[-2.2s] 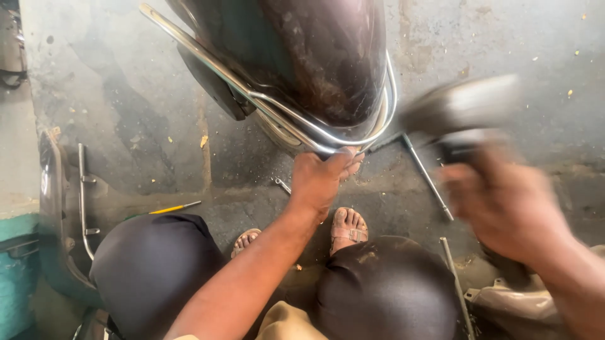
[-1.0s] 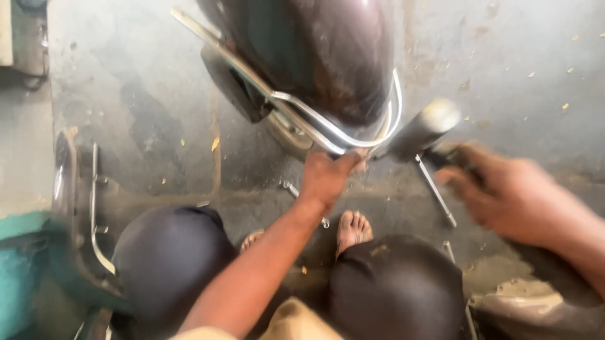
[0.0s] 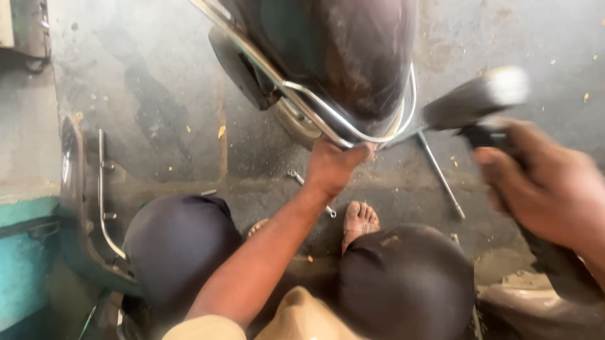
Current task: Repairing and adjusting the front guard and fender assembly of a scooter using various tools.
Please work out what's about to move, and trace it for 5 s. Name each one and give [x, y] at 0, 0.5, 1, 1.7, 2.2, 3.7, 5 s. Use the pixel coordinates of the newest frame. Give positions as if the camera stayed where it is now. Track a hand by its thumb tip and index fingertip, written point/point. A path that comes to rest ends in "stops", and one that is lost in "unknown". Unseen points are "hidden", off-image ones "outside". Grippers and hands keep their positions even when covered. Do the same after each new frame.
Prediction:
steel hammer with black handle: [484, 134] [548, 116] [449, 150] [484, 151] [434, 169] hidden [389, 171]
chrome tubular fender guard: [317, 119] [317, 119] [322, 123] [327, 122] [327, 120] [270, 146] [247, 134]
glossy brown scooter front fender: [336, 47] [336, 47] [336, 47] [336, 47] [381, 12] [296, 35] [271, 65]
left hand: [370, 147]/[369, 145] [372, 147]/[372, 141] [379, 148]/[374, 134] [378, 153]/[376, 137] [384, 152]/[385, 142] [234, 107]/[269, 97] [215, 25]/[256, 27]
right hand: [476, 170]/[480, 153] [495, 152]/[494, 149] [473, 160]/[473, 162] [477, 165]/[483, 153] [425, 178]/[443, 161] [389, 83]/[346, 70] [357, 64]/[326, 63]

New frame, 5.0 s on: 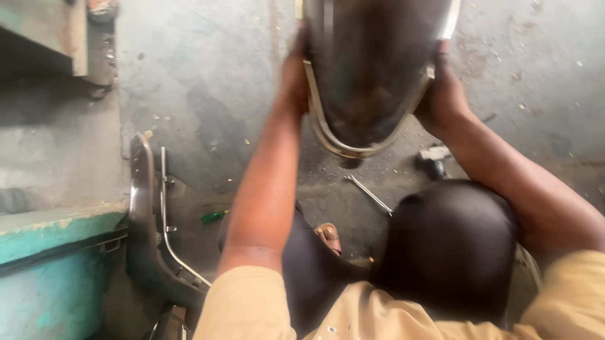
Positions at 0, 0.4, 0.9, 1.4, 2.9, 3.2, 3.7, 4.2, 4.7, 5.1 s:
steel hammer with black handle: [435, 163] [435, 163] [435, 163] [435, 163] [435, 163] [435, 163] [435, 163] [435, 163] [437, 147] [483, 136]
chrome tubular fender guard: [320, 125] [334, 116] [315, 103] [301, 91] [341, 104] [334, 111] [340, 103] [395, 96] [407, 94] [405, 93]
glossy brown scooter front fender: [373, 47] [383, 49] outside outside [385, 30] [376, 38] [384, 31] [415, 16] [407, 17] [409, 15]
left hand: [298, 24]/[325, 28] [311, 20]/[340, 30] [302, 11]/[327, 18] [289, 5]/[319, 6] [288, 37]/[276, 40] [254, 46]/[269, 38] [310, 35]/[347, 30] [389, 89]/[374, 65] [423, 104]/[374, 63] [364, 34]/[371, 53]
right hand: [445, 44]/[394, 55] [476, 23]/[427, 44] outside outside/[393, 6] outside outside outside [490, 22]/[451, 33] [431, 152]/[457, 138] [474, 168]/[483, 167]

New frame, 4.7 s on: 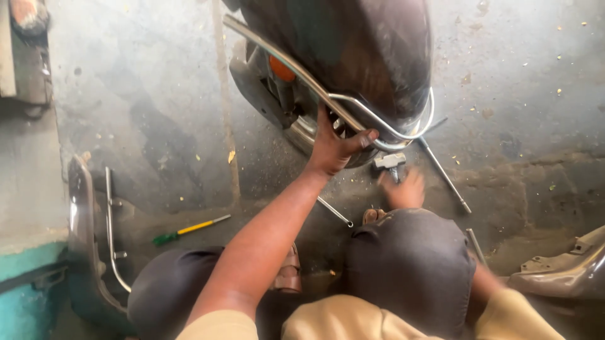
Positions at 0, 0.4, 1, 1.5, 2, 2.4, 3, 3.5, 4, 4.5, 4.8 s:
steel hammer with black handle: [393, 169] [435, 161] [396, 147] [390, 150] [379, 193] [379, 174] [397, 165] stops
chrome tubular fender guard: [359, 123] [357, 123] [331, 120] [331, 114] [342, 115] [343, 112] [325, 112] [267, 137] [279, 122] stops
glossy brown scooter front fender: [354, 47] [356, 46] [337, 47] [339, 39] [350, 36] [350, 36] [323, 38] [307, 71] [317, 63] [312, 0] outside
left hand: [375, 135]/[326, 89] [310, 63]/[322, 80] [288, 58]/[310, 78] [292, 56]/[315, 82] [300, 50]/[330, 65] [304, 49]/[331, 69] [269, 54]/[284, 56] [228, 45]/[251, 53] [246, 44]/[267, 57] [238, 48]/[269, 55] [233, 50]/[268, 55]
right hand: [388, 171]/[412, 157] [428, 189]/[436, 187] [405, 170]/[414, 171] [409, 180]/[416, 171] [397, 194]/[393, 167] [403, 196]/[395, 161] [398, 182]/[410, 170] [372, 126]/[370, 110] [365, 99]/[358, 92] [368, 89]/[356, 81] [364, 90]/[352, 81]

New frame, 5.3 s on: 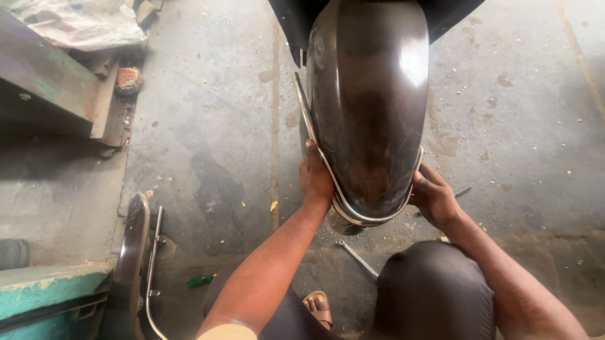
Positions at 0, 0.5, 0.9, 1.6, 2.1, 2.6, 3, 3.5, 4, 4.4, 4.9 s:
chrome tubular fender guard: [338, 196] [335, 194] [357, 186] [411, 180] [407, 183] [391, 180] [377, 186] [363, 182] stops
glossy brown scooter front fender: [369, 104] [369, 107] [381, 98] [411, 106] [404, 106] [379, 97] [371, 104] [361, 108] [358, 108] [357, 97] [357, 97]
left hand: [309, 142]/[336, 153] [308, 140]/[334, 146] [320, 138]/[334, 150] [348, 124]/[358, 124] [363, 145]/[372, 137] [360, 138]/[356, 128] [355, 140]/[355, 138] [343, 142]/[339, 137] [336, 143]/[332, 134] [320, 141]/[317, 124] [343, 142]/[340, 137]
right hand: [417, 172]/[403, 159] [413, 174]/[401, 159] [432, 161]/[411, 161] [464, 147]/[446, 142] [457, 146]/[440, 142] [445, 142]/[430, 137] [441, 141]/[421, 141] [441, 153]/[427, 150] [437, 168]/[422, 168] [439, 176]/[418, 185] [414, 200]/[403, 198]

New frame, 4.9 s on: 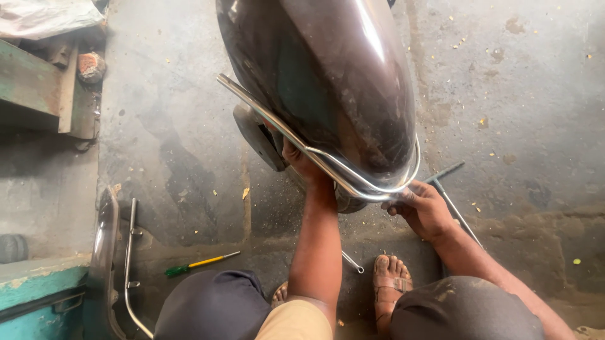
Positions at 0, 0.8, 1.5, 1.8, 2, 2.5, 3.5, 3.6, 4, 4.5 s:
chrome tubular fender guard: [336, 176] [336, 181] [338, 177] [338, 176] [342, 174] [336, 170] [329, 157] [327, 154] [332, 164] [313, 164]
silver ring spanner: [351, 261] [351, 261] [351, 261] [351, 261] [351, 261] [340, 252] [323, 236] [322, 234] [273, 217] [273, 185]
left hand: [310, 132]/[308, 125] [302, 127]/[294, 118] [299, 127]/[292, 118] [299, 125]/[298, 117] [299, 124]/[298, 117] [299, 121]/[299, 115] [271, 108]/[296, 102] [269, 102]/[299, 103] [289, 103]/[309, 111] [279, 103]/[289, 117]
right hand: [400, 191]/[389, 187] [403, 194]/[389, 191] [405, 191]/[389, 191] [407, 189]/[391, 193] [409, 189]/[392, 193] [424, 192]/[411, 189] [332, 239]/[338, 233] [334, 237]/[338, 233] [302, 198]/[304, 198] [315, 150]/[321, 140]

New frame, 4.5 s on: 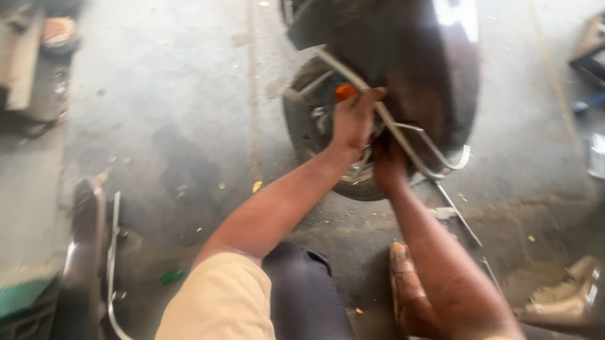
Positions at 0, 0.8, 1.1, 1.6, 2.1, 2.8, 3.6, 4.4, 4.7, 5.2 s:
chrome tubular fender guard: [411, 151] [424, 140] [414, 141] [411, 131] [435, 139] [439, 140] [438, 139] [444, 136] [436, 140] [426, 143]
silver ring spanner: [381, 171] [389, 112] [384, 113] hidden hidden [405, 131] [419, 132] hidden hidden hidden
left hand: [380, 91]/[382, 107] [383, 85]/[376, 101] [373, 90]/[360, 96] [372, 90]/[360, 95] [395, 88]/[374, 99] [400, 91]/[381, 104] [398, 92]/[376, 104] [403, 93]/[387, 86] [385, 98]/[374, 81] [390, 91]/[362, 106]
right hand: [376, 143]/[377, 134] [370, 113]/[359, 104] [362, 113]/[351, 104] [375, 101]/[365, 98] [365, 123]/[354, 129] [372, 117]/[363, 117] [381, 111]/[369, 110] [374, 118]/[366, 116] [358, 137]/[351, 136] [364, 130]/[356, 137]

